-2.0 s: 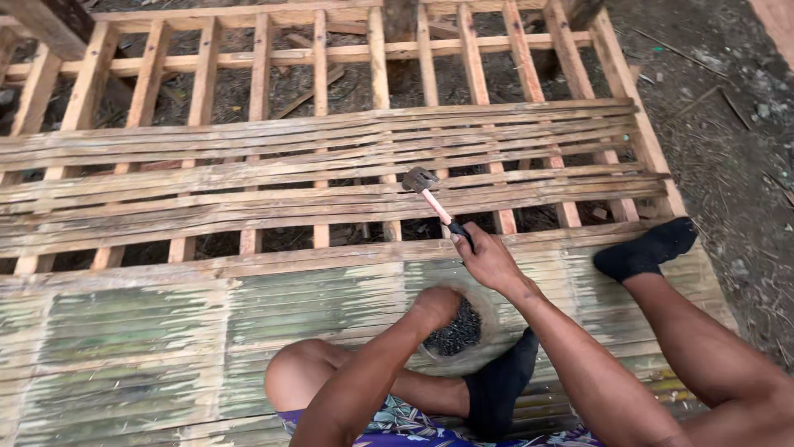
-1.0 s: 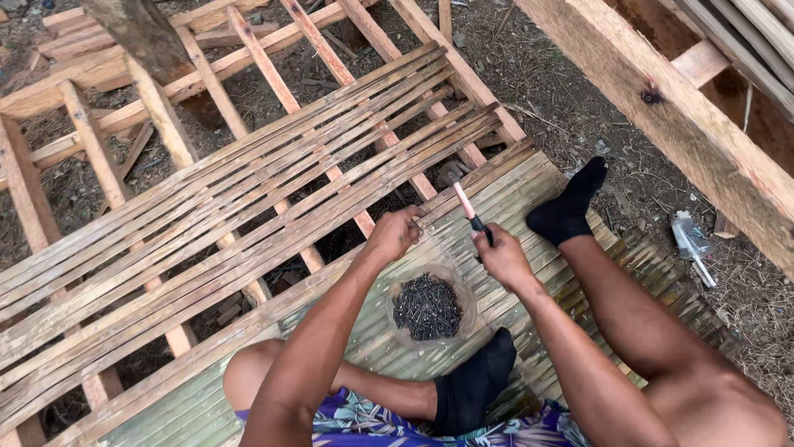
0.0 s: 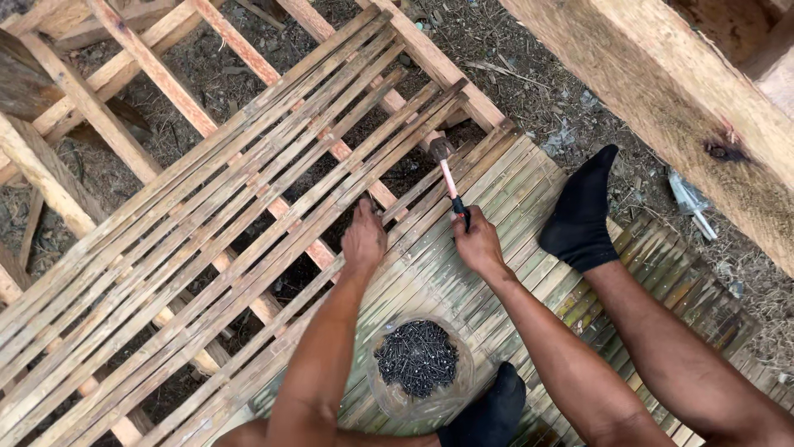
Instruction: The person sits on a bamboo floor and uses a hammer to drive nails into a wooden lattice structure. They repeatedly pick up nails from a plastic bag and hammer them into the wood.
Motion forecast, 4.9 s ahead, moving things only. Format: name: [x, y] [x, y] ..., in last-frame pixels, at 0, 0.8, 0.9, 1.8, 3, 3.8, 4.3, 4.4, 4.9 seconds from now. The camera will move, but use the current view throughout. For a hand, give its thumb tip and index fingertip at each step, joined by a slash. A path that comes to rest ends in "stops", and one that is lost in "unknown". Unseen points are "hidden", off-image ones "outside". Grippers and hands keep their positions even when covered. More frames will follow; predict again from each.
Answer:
claw hammer with pink handle and black grip: [449, 181] [481, 173] [480, 176] [506, 199] [525, 142] [517, 138] [474, 215] [473, 225] [477, 237]
long thin bamboo slat: [292, 310] [323, 274] [324, 278] [325, 285] [333, 282] [330, 285] [247, 343] stops
small metal nail: [376, 211] [436, 156] [437, 161] hidden hidden hidden hidden hidden hidden
left hand: [377, 217]/[366, 206] [436, 159]/[434, 152] [438, 161]/[434, 154] [422, 180]/[430, 147] [419, 190]/[432, 153] [427, 186]/[434, 166] [437, 313]/[434, 314] [432, 317]/[430, 319] [433, 332]/[435, 320]
right hand: [453, 215]/[464, 218] [489, 214]/[493, 214] [488, 212]/[492, 210] [504, 234]/[504, 240] [521, 184]/[525, 182] [516, 172]/[518, 182] [483, 244]/[486, 251] [480, 255]/[484, 261] [483, 268]/[488, 273]

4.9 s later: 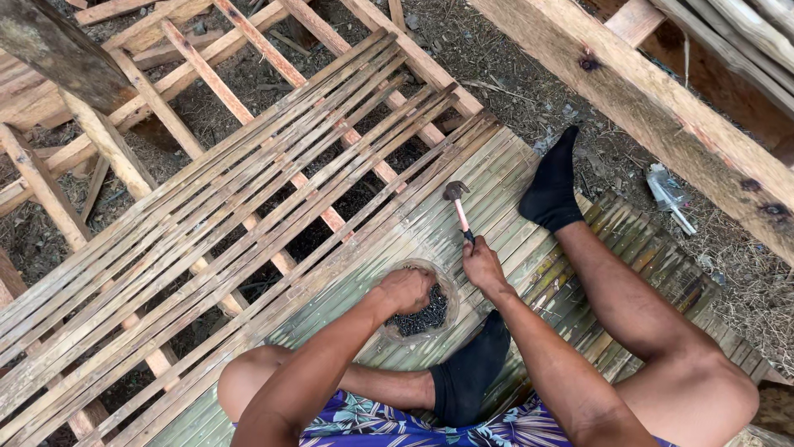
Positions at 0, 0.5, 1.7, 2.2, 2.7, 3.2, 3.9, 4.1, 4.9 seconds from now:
claw hammer with pink handle and black grip: [462, 215] [464, 199] [461, 163] [492, 192] [477, 166] [472, 141] [467, 200] [462, 214] [418, 199]
long thin bamboo slat: [254, 305] [254, 305] [312, 255] [307, 244] [301, 236] [239, 265] stops
small metal nail: hidden hidden hidden hidden hidden hidden [434, 289] [423, 226] [395, 197]
left hand: [422, 296]/[424, 288] [420, 182]/[428, 173] [439, 184]/[412, 189] [439, 177]/[420, 186] [440, 181]/[421, 179] [426, 298]/[429, 300] [431, 297]/[435, 293] [421, 228]/[425, 220] [395, 198]/[391, 192]
right hand: [466, 241]/[473, 248] [470, 227]/[477, 229] [464, 192]/[472, 197] [473, 203]/[478, 190] [478, 188]/[484, 194] [474, 178]/[479, 181] [472, 229]/[476, 231] [469, 240]/[475, 245] [432, 232]/[443, 236]

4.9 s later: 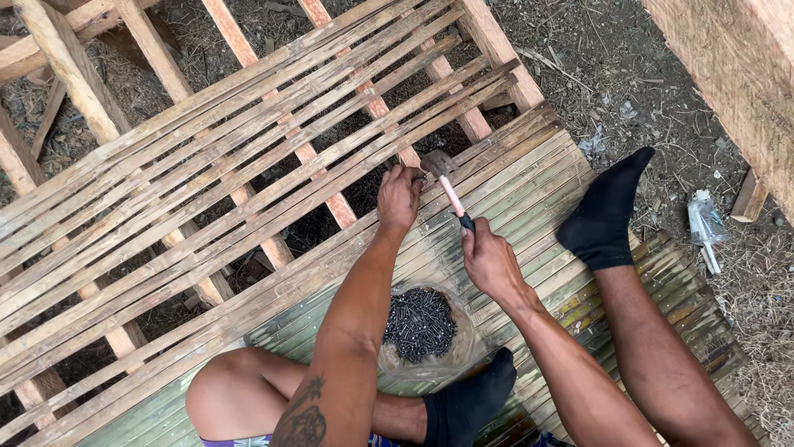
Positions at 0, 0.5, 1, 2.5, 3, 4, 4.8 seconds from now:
claw hammer with pink handle and black grip: [452, 195] [469, 187] [451, 174] [441, 219] [397, 251] [417, 236] [417, 226]
long thin bamboo slat: [217, 314] [213, 319] [213, 317] [163, 343] [163, 343] [163, 343] [152, 338]
left hand: [420, 183]/[418, 175] [436, 207]/[404, 210] [436, 207]/[407, 212] [443, 300]/[439, 303] [404, 336]/[403, 323] [364, 237]/[369, 224] [339, 214]/[333, 217]
right hand: [463, 236]/[473, 241] [475, 227]/[482, 233] [468, 219]/[470, 223] [457, 249]/[466, 248] [426, 280]/[436, 274] [437, 269]/[444, 262] [430, 268]/[432, 260]

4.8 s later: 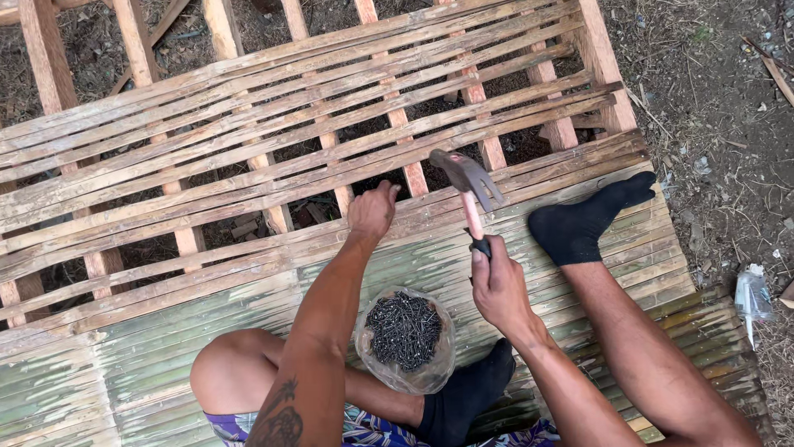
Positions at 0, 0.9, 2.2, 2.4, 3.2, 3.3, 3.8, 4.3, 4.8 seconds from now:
claw hammer with pink handle and black grip: [471, 211] [459, 225] [415, 254] [407, 246] [415, 242] [397, 244] [388, 220] [398, 220] [407, 227]
long thin bamboo slat: [211, 255] [202, 259] [192, 283] [192, 283] [192, 277] [194, 276] [195, 281] [189, 277] [186, 281]
small metal nail: hidden hidden [344, 240] [340, 220] [359, 229] [357, 227] hidden hidden hidden
left hand: [397, 191]/[390, 194] [396, 193]/[390, 198] [344, 240]/[348, 228] [337, 218]/[335, 208] [359, 233]/[358, 224] [359, 233]/[361, 224] [334, 226]/[341, 214] stops
right hand: [474, 251]/[476, 246] [473, 254]/[478, 242] [438, 271]/[445, 259] [429, 251]/[439, 243] [424, 263]/[426, 252] [423, 263]/[431, 257] [414, 242]/[423, 245] [421, 243]/[423, 236] [420, 247]/[420, 241]

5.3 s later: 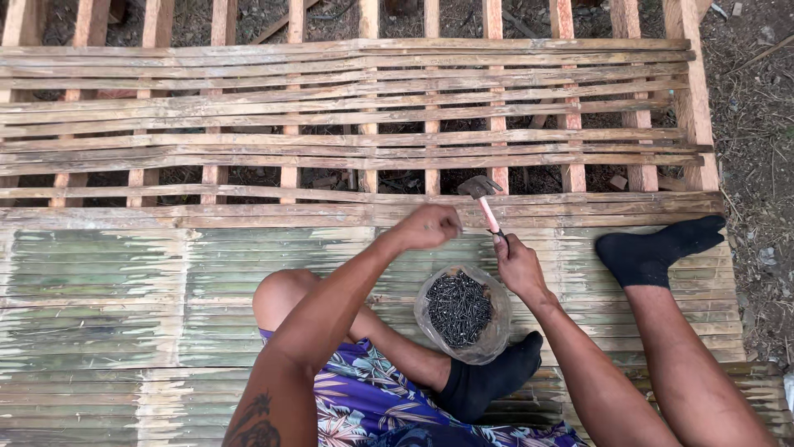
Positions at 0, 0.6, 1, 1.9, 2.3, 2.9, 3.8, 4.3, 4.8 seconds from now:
claw hammer with pink handle and black grip: [489, 215] [480, 221] [417, 191] [294, 186] [301, 185] [333, 189] [317, 187] [321, 193] [431, 177]
long thin bamboo slat: [289, 194] [289, 194] [289, 194] [289, 194] [185, 174] [211, 184] [215, 184] [217, 189] [284, 189]
small metal nail: hidden hidden [405, 232] [283, 183] [285, 183] hidden hidden hidden hidden
left hand: [456, 231]/[459, 229] [475, 306]/[475, 307] [399, 243]/[404, 234] [282, 181]/[282, 177] [283, 183]/[285, 181] [275, 174]/[266, 198] [275, 173]/[265, 201] [266, 172]/[258, 196] [437, 276]/[437, 273]
right hand: [497, 236]/[502, 244] [494, 246]/[502, 249] [431, 217]/[445, 225] [315, 207]/[322, 203] [322, 207]/[332, 209] [347, 215]/[356, 217] [312, 208]/[319, 204] [340, 215]/[350, 215] [444, 205]/[454, 210]

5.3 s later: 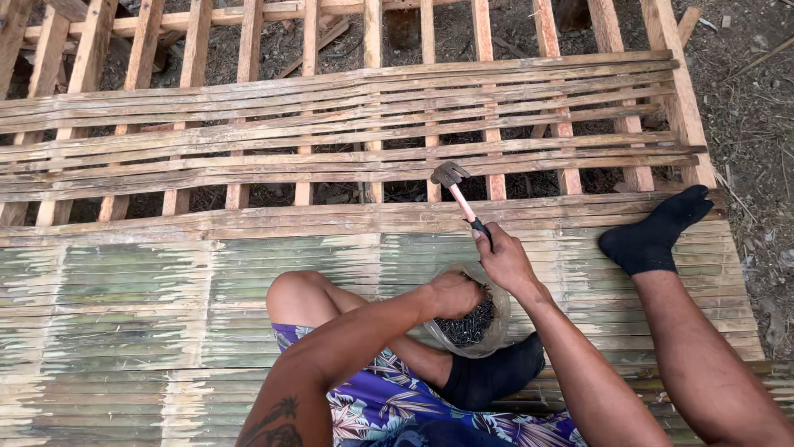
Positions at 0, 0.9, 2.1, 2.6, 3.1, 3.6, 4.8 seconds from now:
claw hammer with pink handle and black grip: [463, 202] [397, 196] [412, 198] [407, 197] [449, 195] [452, 203] [228, 189]
left hand: [469, 306]/[471, 302] [368, 197]/[366, 191] [357, 203]/[354, 202] [359, 205]/[358, 200] [459, 287]/[462, 286] [469, 295]/[462, 299] [222, 202]/[220, 199]
right hand: [476, 232]/[482, 237] [416, 213]/[421, 215] [411, 211]/[421, 215] [424, 215]/[437, 218] [463, 217]/[472, 225] [465, 227]/[474, 232] [251, 205]/[258, 202]

